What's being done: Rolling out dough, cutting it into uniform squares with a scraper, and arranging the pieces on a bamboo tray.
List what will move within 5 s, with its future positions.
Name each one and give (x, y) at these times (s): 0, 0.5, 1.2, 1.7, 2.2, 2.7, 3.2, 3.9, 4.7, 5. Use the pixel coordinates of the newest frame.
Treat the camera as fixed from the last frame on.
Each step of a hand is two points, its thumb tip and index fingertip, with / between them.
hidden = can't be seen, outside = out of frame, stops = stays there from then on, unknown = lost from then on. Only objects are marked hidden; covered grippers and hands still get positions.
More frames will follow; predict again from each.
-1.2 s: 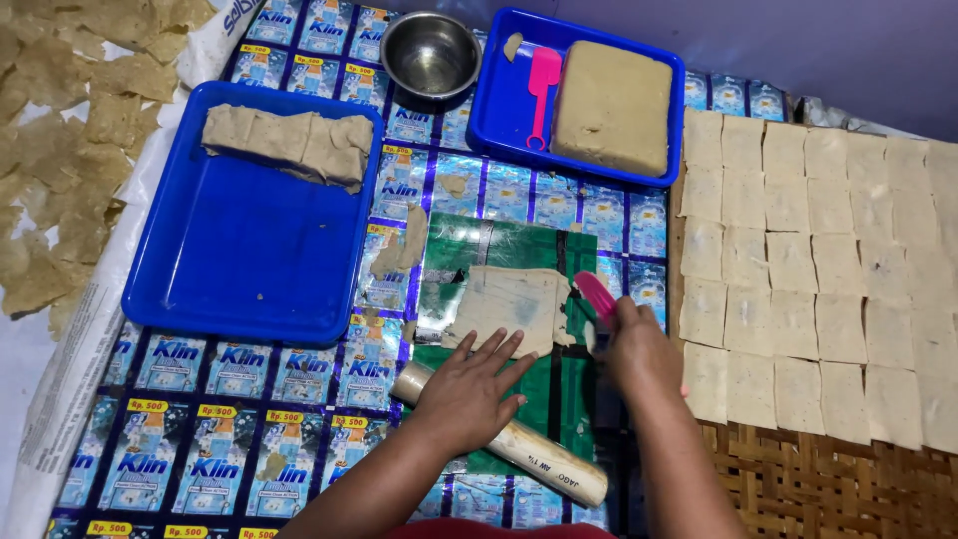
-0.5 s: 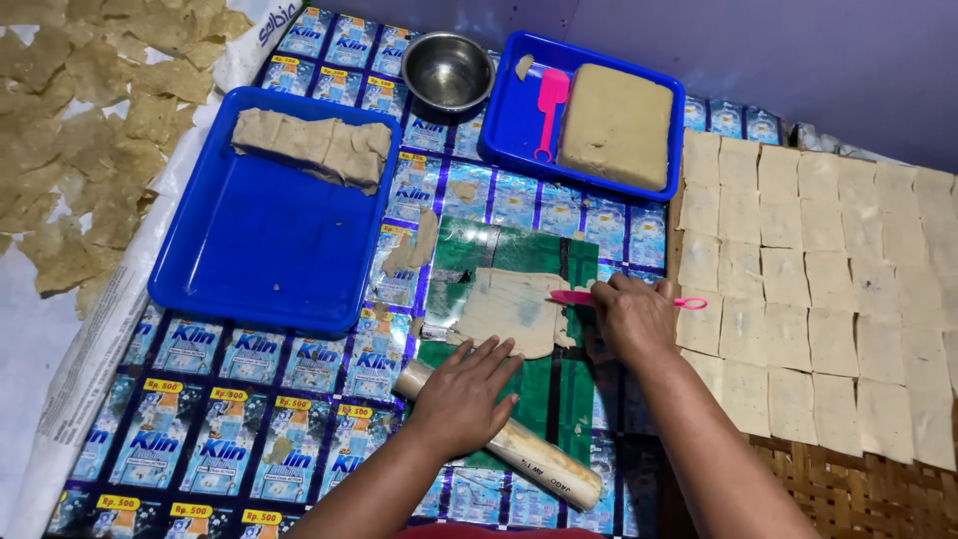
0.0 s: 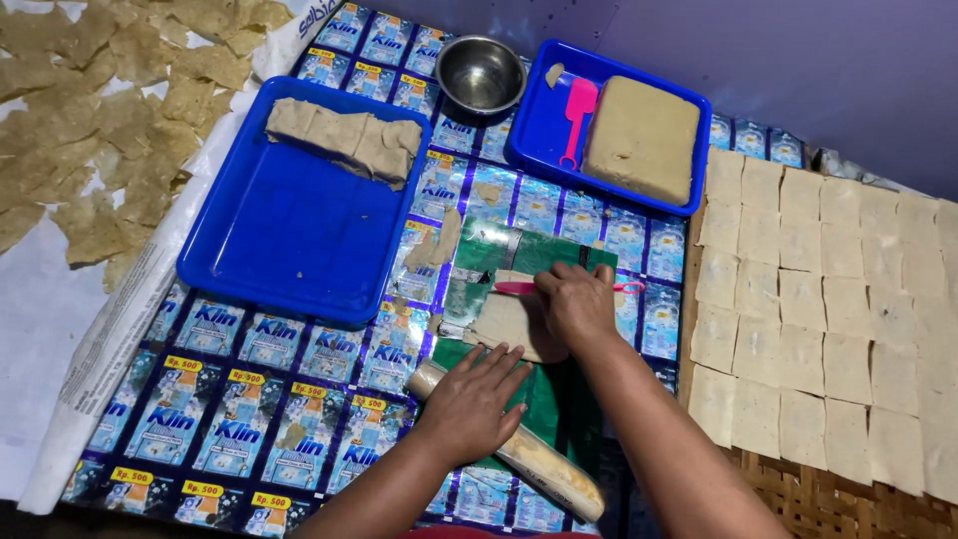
pale pipe rolling pin: (506, 442) (455, 408) (437, 264) (440, 263) (440, 263) (435, 258) (519, 325) (519, 358) (461, 258) (461, 263)
pink plastic spatula: (569, 287) (626, 354) (498, 427) (484, 407) (499, 359) (641, 331) (648, 339) (648, 339) (632, 339) (629, 348)
left hand: (521, 406)/(524, 365) (454, 425)/(452, 383) (460, 346)/(483, 320) (469, 358)/(481, 340) (470, 356)/(485, 347) (433, 332)/(409, 274) (490, 335)/(511, 302) (500, 360)/(495, 315) (439, 312)/(423, 273) (432, 333)/(430, 299)
right hand: (542, 292)/(543, 292) (619, 346)/(627, 351) (497, 398)/(512, 393) (487, 380)/(504, 375) (500, 330)/(515, 326) (629, 318)/(638, 328) (575, 266)/(578, 256) (556, 343)/(576, 307) (627, 324)/(647, 320) (628, 317)/(637, 312)

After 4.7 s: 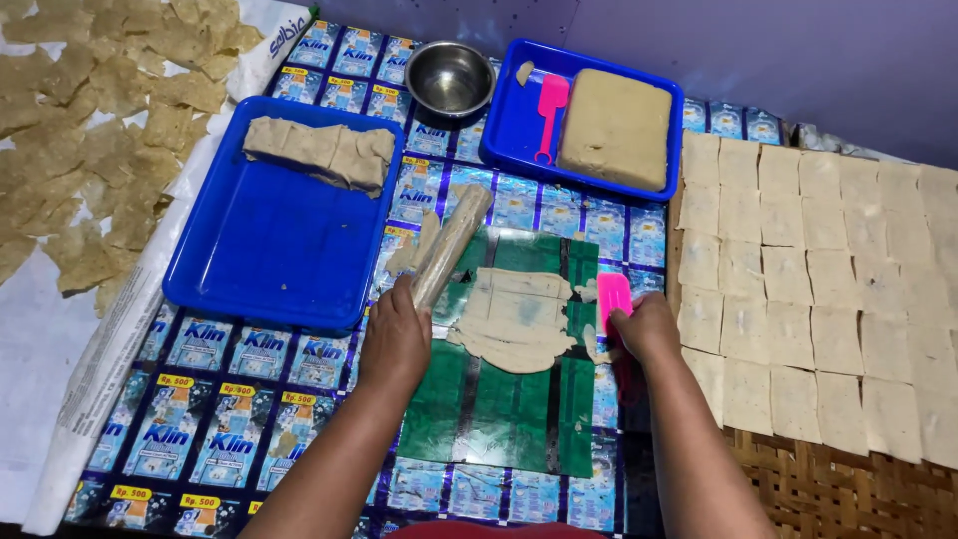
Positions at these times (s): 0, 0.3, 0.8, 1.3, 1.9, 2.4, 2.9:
pink plastic spatula: (621, 331) (614, 338) (519, 352) (509, 369) (651, 339) (649, 357) (614, 342)
left hand: (425, 315)/(407, 277) (419, 335)/(414, 301) (413, 343)/(412, 312) (413, 342)/(410, 311) (413, 346)/(411, 313) stops
right hand: (616, 317)/(636, 312) (612, 308)/(622, 303) (506, 316)/(516, 316) (496, 331)/(508, 325) (601, 338)/(607, 327) (598, 353)/(598, 345) (568, 348)/(566, 338)

